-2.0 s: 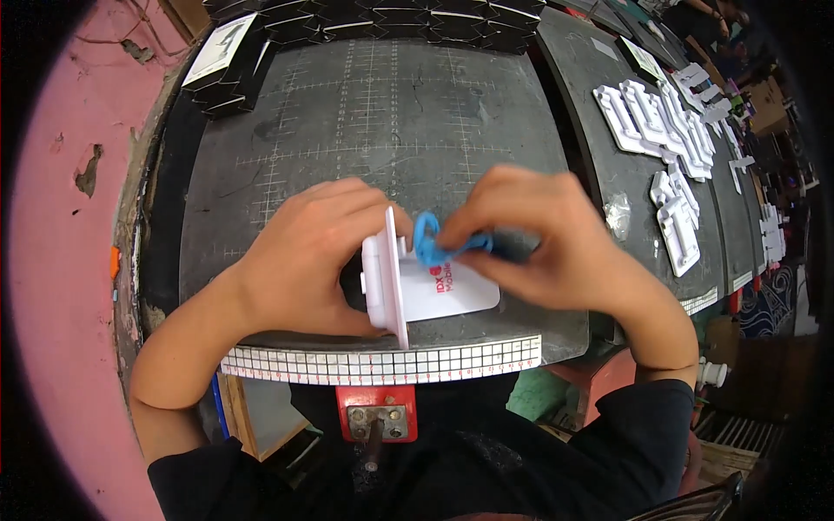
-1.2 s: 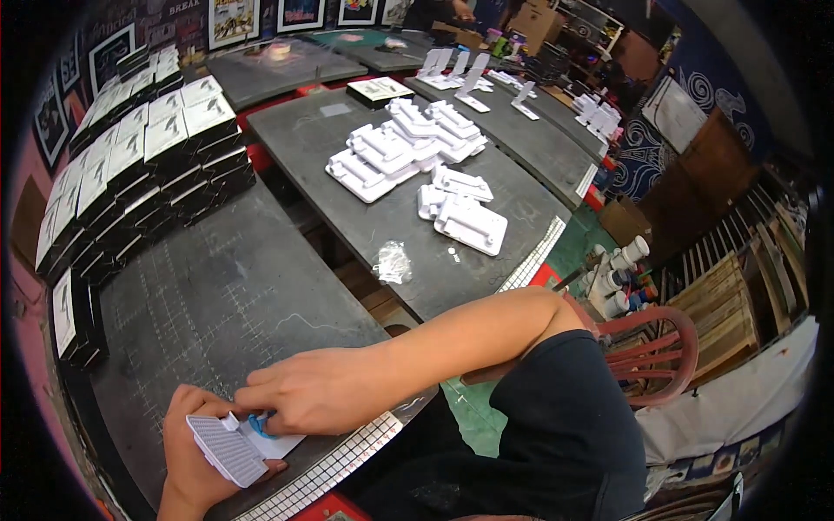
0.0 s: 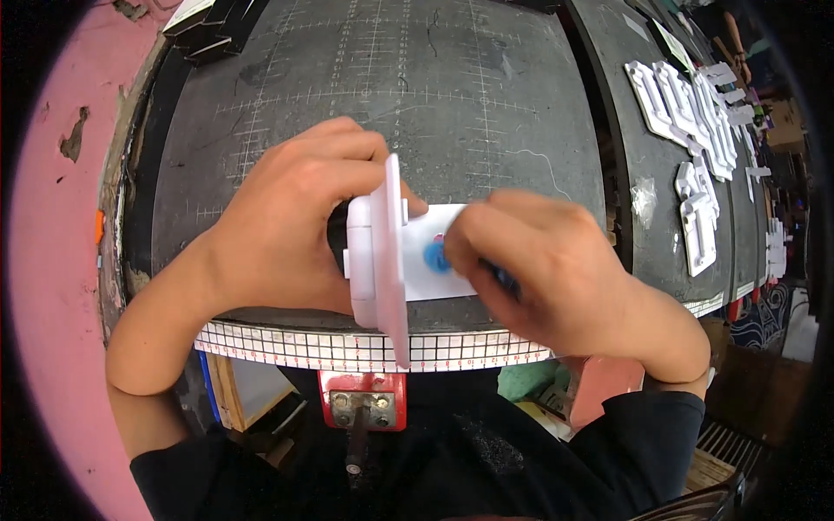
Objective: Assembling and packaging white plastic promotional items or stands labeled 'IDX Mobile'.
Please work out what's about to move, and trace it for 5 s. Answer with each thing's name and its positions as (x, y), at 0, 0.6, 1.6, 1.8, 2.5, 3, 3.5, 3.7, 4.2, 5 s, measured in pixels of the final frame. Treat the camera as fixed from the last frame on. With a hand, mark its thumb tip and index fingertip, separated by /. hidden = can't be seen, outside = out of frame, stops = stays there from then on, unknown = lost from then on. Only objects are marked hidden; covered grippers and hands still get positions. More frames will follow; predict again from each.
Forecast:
white plastic phone stand with red logo: (396, 255) (417, 245) (421, 231) (420, 230) (411, 228) (417, 223) (417, 221) (426, 224) (420, 221) (403, 222)
blue cloth strip: (459, 260) (505, 258) (509, 258) (512, 240) (502, 257) (508, 271) (509, 275) (522, 285) (515, 272) (476, 233)
right hand: (476, 262)/(472, 259) (477, 251)/(469, 253) (484, 250)/(481, 253) (487, 239)/(484, 244) (470, 242)/(461, 240) (473, 254)/(461, 253) (472, 249)/(470, 251) (481, 257)/(480, 261) (479, 247)/(465, 242) (465, 260)/(454, 261)

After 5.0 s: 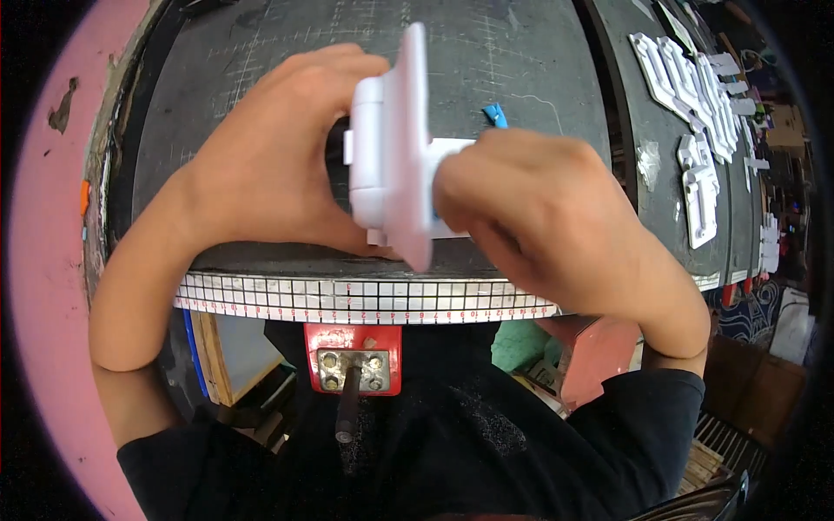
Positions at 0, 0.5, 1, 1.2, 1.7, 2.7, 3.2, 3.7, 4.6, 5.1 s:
white plastic phone stand with red logo: (401, 162) (382, 172) (405, 175) (416, 182) (390, 221) (382, 232) (384, 232) (381, 230) (374, 235) (374, 236)
blue cloth strip: (480, 176) (451, 170) (512, 30) (507, 45) stops
left hand: (376, 239)/(397, 140) (374, 241)/(391, 145) (371, 247)/(405, 141) (379, 248)/(404, 145) (383, 259)/(400, 159) (376, 260)/(405, 160) (379, 263)/(404, 161) (380, 263)/(404, 162) (376, 261)/(389, 163) (379, 263)/(394, 162)
right hand: (469, 202)/(459, 197) (463, 190)/(466, 181) (537, 15)/outside (519, 126)/(513, 57) (461, 247)/(450, 170) (456, 265)/(438, 202) (463, 259)/(448, 176) (464, 252)/(454, 182) (458, 199)/(448, 163) (462, 201)/(455, 171)

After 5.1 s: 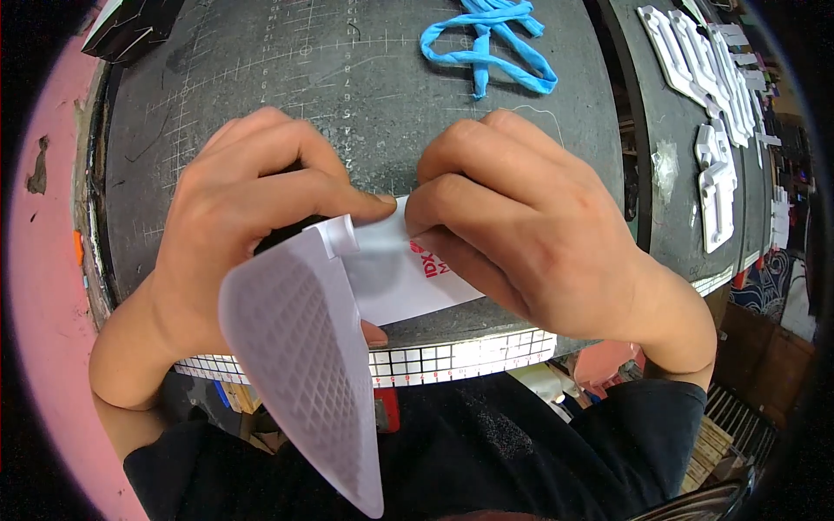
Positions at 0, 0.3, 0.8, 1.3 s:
right hand: (443, 246)/(428, 222) (446, 245)/(427, 218) (503, 254)/(454, 220) (508, 263)/(455, 231)

